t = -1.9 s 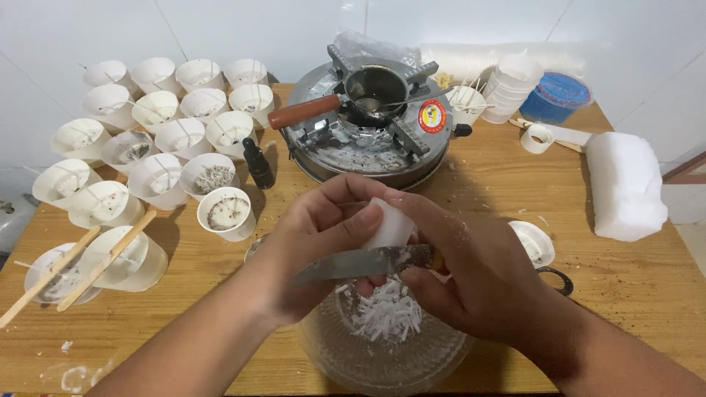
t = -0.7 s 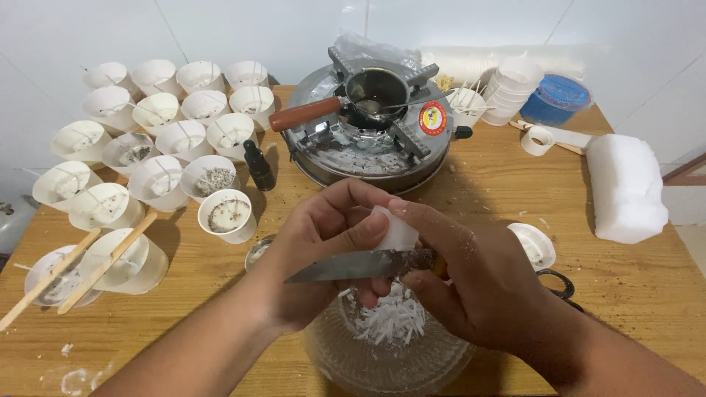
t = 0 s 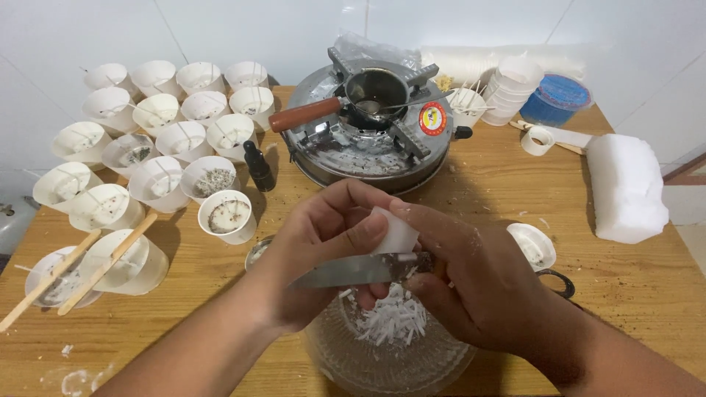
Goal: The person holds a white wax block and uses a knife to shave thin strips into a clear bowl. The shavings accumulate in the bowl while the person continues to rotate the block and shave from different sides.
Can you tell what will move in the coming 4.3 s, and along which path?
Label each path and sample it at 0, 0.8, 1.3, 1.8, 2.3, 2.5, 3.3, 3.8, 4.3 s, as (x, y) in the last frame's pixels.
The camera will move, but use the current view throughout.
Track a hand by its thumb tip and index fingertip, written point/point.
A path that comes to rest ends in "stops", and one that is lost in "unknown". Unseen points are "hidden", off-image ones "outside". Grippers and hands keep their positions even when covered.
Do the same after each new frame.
small white wax block: (394, 237) (396, 241) (397, 246) (395, 255) (396, 241) (397, 243) (394, 257) (356, 199) (356, 204)
knife with yellow handle: (397, 266) (395, 264) (400, 262) (410, 255) (396, 269) (396, 266) (410, 259) (380, 281) (397, 281)
left hand: (380, 219)/(396, 214) (383, 222)/(392, 216) (387, 222)/(401, 219) (394, 225)/(409, 226) (382, 224)/(399, 218) (385, 223)/(400, 221) (393, 230)/(403, 232) (337, 179)/(352, 169) (338, 182)/(349, 174)
right hand: (413, 274)/(400, 207) (413, 272)/(404, 210) (414, 271)/(399, 210) (425, 263)/(403, 229) (409, 277)/(394, 205) (415, 272)/(397, 208) (433, 264)/(413, 228) (396, 331)/(379, 222) (391, 295)/(404, 208)

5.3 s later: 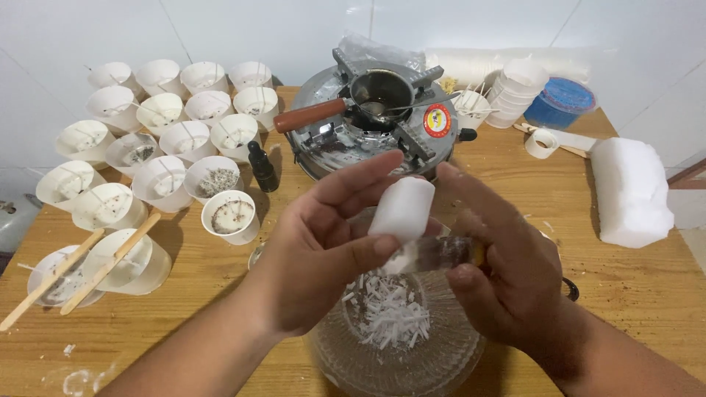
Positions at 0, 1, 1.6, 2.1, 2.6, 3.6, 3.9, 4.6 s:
small white wax block: (402, 210) (393, 206) (398, 223) (407, 232) (410, 242) (398, 233) stops
knife with yellow handle: (441, 253) (436, 248) (421, 262) (422, 264) (433, 254) (409, 267) (416, 239) (417, 240)
left hand: (393, 245)/(393, 164) (369, 209)/(397, 174) (374, 215)/(410, 188) (382, 225)/(420, 198) (390, 227)/(425, 205) (379, 224)/(410, 201) (385, 241)/(409, 206) (385, 248)/(409, 204)
right hand: (458, 266)/(457, 174) (453, 258)/(453, 170) (425, 274)/(426, 190) (428, 278)/(423, 206) (445, 261)/(426, 212) (417, 281)/(410, 189) (443, 246)/(409, 204) (434, 255)/(410, 198)

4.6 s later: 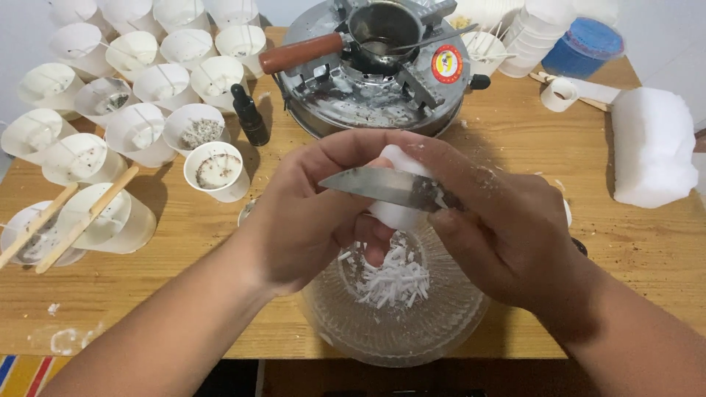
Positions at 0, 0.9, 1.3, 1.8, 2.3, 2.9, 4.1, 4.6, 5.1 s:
knife with yellow handle: (424, 193) (422, 202) (416, 212) (413, 227) (425, 193) (428, 194) (418, 213) (406, 238) (414, 230)
left hand: (386, 201)/(415, 151) (384, 168)/(418, 155) (387, 167)/(422, 152) (382, 166)/(417, 145) (392, 186)/(420, 153) (391, 193)/(419, 154) (387, 171)/(421, 154) stops
right hand: (442, 210)/(417, 143) (444, 211)/(419, 145) (433, 226)/(414, 145) (416, 241)/(411, 141) (445, 206)/(415, 152) (451, 207)/(419, 153) (435, 223)/(413, 148) (417, 252)/(416, 142) (423, 243)/(413, 140)

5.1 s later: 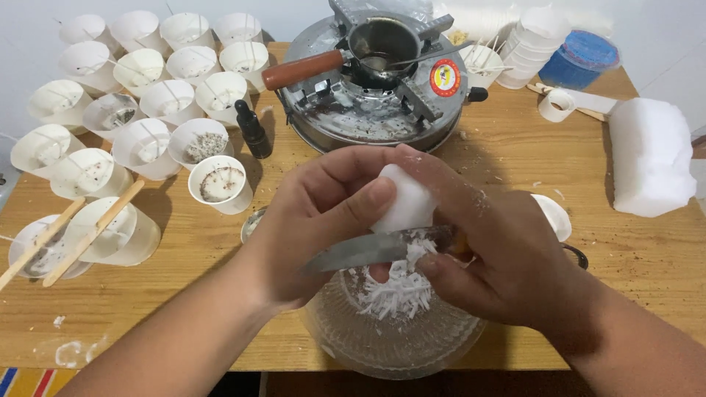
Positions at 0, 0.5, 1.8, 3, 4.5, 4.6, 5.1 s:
small white wax block: (403, 202) (403, 214) (401, 217) (335, 128) (414, 185) (412, 186) (409, 189)
knife with yellow handle: (413, 243) (425, 212) (423, 215) (409, 272) (419, 225) (418, 226) (414, 229)
left hand: (387, 188)/(413, 164) (394, 220)/(420, 176) (405, 214)/(424, 180) (338, 137)/(338, 98) (388, 185)/(423, 150) (387, 183)/(418, 154) (386, 188)/(404, 164)
right hand: (422, 256)/(411, 156) (448, 221)/(413, 170) (445, 226)/(411, 171) (433, 265)/(399, 180) (429, 239)/(431, 140) (428, 239)/(429, 141) (420, 239)/(425, 150)

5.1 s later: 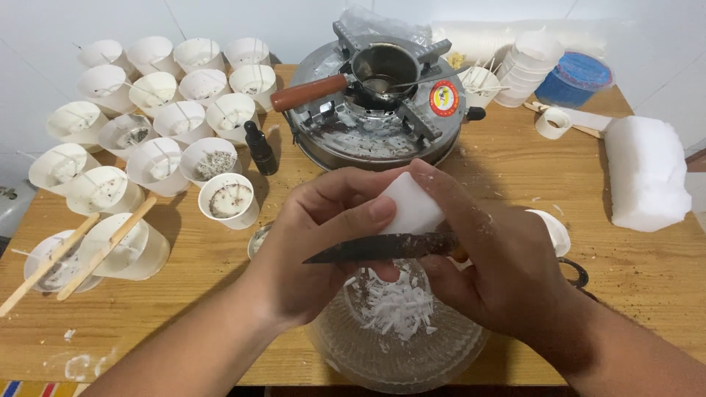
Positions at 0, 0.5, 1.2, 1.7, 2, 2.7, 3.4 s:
left hand: (388, 206)/(405, 184) (392, 209)/(390, 198) (384, 206)/(390, 194) (389, 206)/(390, 199) (390, 208)/(389, 200) stops
right hand: (422, 255)/(425, 170) (431, 248)/(424, 177) (426, 258)/(420, 173) (425, 249)/(424, 177) (429, 249)/(427, 178) stops

